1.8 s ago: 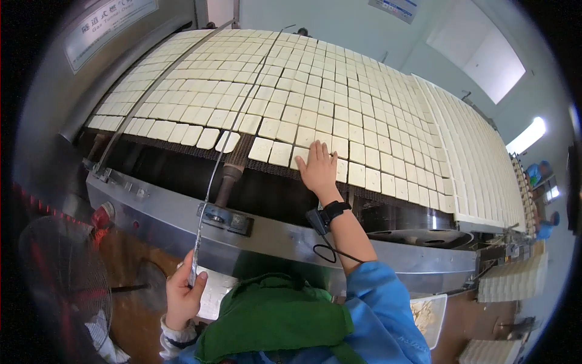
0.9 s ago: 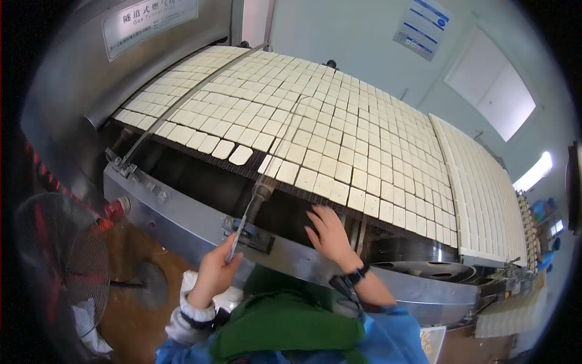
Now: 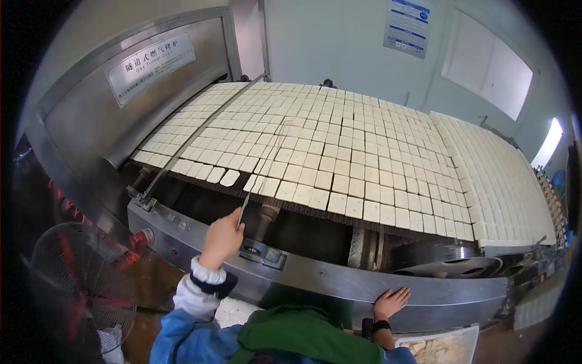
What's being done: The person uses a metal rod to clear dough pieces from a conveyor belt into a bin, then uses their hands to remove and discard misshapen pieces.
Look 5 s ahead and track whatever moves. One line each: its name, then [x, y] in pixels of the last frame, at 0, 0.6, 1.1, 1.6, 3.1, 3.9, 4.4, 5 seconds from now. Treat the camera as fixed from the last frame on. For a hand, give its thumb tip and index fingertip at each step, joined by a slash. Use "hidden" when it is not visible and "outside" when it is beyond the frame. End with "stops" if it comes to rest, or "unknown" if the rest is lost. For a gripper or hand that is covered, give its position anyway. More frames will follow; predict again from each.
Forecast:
long hooked metal rod: [262, 168] [280, 166] [285, 178] [276, 140] [405, 242] [436, 249] [449, 257] [489, 237]
left hand: [242, 227]/[240, 209] [261, 220]/[257, 209] [272, 228]/[268, 215] [268, 176]/[266, 174] [364, 314]/[366, 293] [407, 316]/[409, 294] [426, 326]/[427, 304] [471, 273]/[472, 256]

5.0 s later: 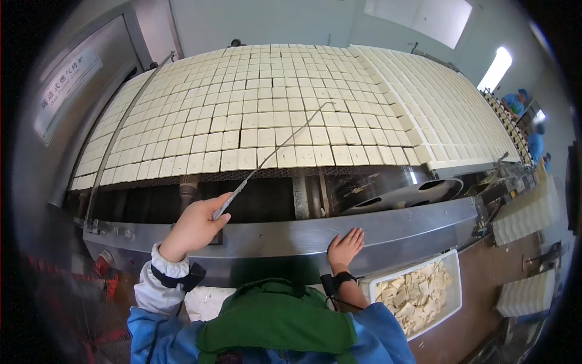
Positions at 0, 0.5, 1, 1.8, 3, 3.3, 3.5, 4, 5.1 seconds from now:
long hooked metal rod: [267, 158] [272, 146] [267, 127] [319, 153] [327, 210] [326, 230] [334, 209] [393, 176] [410, 170]
left hand: [228, 218]/[231, 193] [231, 221]/[233, 194] [247, 182]/[242, 164] [289, 220]/[288, 194] [294, 330]/[289, 297] [313, 360]/[296, 333] [328, 339]/[315, 311] [391, 290]/[376, 267] [413, 268]/[404, 246]
right hand: [339, 236]/[357, 228] [350, 234]/[367, 226] [362, 233]/[378, 225] unknown

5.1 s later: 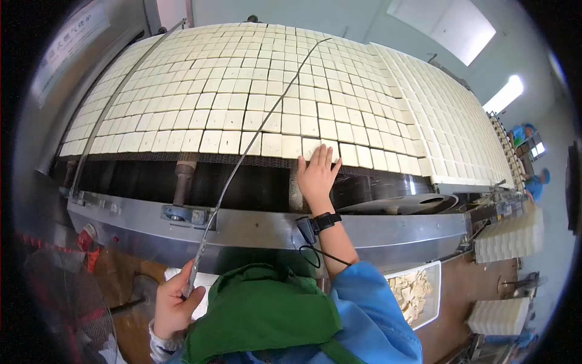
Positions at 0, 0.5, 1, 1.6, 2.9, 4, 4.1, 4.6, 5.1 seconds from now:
long hooked metal rod: [239, 163] [266, 162] [293, 170] [217, 234] [342, 161] [450, 302] [449, 314] outside hidden
left hand: [202, 292]/[196, 260] [228, 292]/[222, 260] [255, 290]/[248, 258] [206, 360]/[191, 334] [319, 253]/[314, 227] [411, 309]/[418, 303] [414, 319]/[420, 311] outside outside
right hand: [302, 157]/[321, 147] [315, 159]/[335, 147] [345, 167]/[363, 159] [329, 225]/[339, 210] [383, 241]/[395, 231] [352, 363]/[353, 361] outside outside outside

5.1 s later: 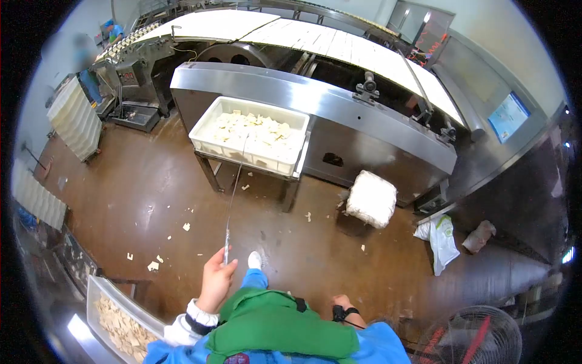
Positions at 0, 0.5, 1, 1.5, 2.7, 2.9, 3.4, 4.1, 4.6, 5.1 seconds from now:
long hooked metal rod: [233, 197] [275, 117] [310, 78] [321, 43] [349, 62] [345, 61] [340, 55] [320, 41] [311, 41] [291, 36]
left hand: [236, 262]/[232, 247] [273, 157]/[271, 154] [325, 109]/[324, 110] [337, 84]/[332, 80] [337, 66]/[337, 63] [330, 67]/[330, 65] [327, 64]/[326, 61] [311, 54]/[310, 53] [297, 50]/[303, 50] [283, 46]/[287, 47]
right hand: [330, 297]/[330, 300] [336, 264]/[335, 265] [372, 220]/[372, 225] [369, 172]/[370, 173] [379, 103]/[385, 104] [376, 103]/[382, 103] [371, 100]/[376, 99] [361, 96]/[366, 95] [355, 94]/[360, 93] [348, 92]/[353, 91]

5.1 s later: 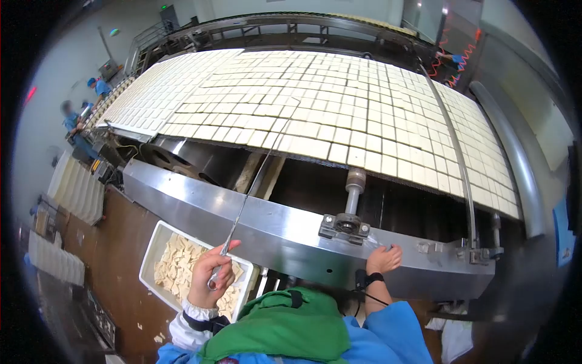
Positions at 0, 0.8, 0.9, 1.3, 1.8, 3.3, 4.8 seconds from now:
long hooked metal rod: [250, 189] [205, 192] [202, 201] [184, 212] [171, 186] [168, 149] [131, 165]
left hand: [225, 258]/[238, 243] [171, 266]/[182, 257] [163, 280]/[174, 270] [147, 286]/[158, 278] [142, 254]/[153, 246] [153, 182]/[163, 178] [109, 209]/[117, 205]
right hand: [385, 248]/[394, 245] [367, 245]/[376, 242] [364, 244]/[373, 242] [354, 241]/[363, 238] [343, 239]/[351, 237] [302, 232]/[311, 229] [264, 220]/[277, 217]

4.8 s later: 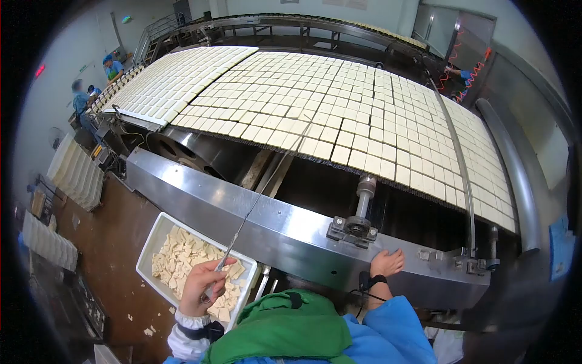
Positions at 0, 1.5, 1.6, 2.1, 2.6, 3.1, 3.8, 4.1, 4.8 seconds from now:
long hooked metal rod: [257, 199] [185, 178] [182, 178] [180, 178] [176, 167] [91, 180] [58, 202] [59, 203] [67, 189]
left hand: [223, 273]/[233, 262] [167, 236]/[177, 230] [165, 234]/[174, 229] [160, 227]/[170, 220] [162, 225]/[169, 217] [121, 208]/[116, 201] [106, 200]/[98, 197] [106, 198]/[100, 194] [107, 190]/[102, 187]
right hand: [388, 252]/[402, 249] [357, 244]/[371, 241] [354, 243]/[368, 241] [343, 240]/[357, 237] [330, 235]/[344, 233] [320, 234]/[333, 231] [303, 229]/[317, 227] [295, 226]/[309, 225] [278, 220]/[292, 219]

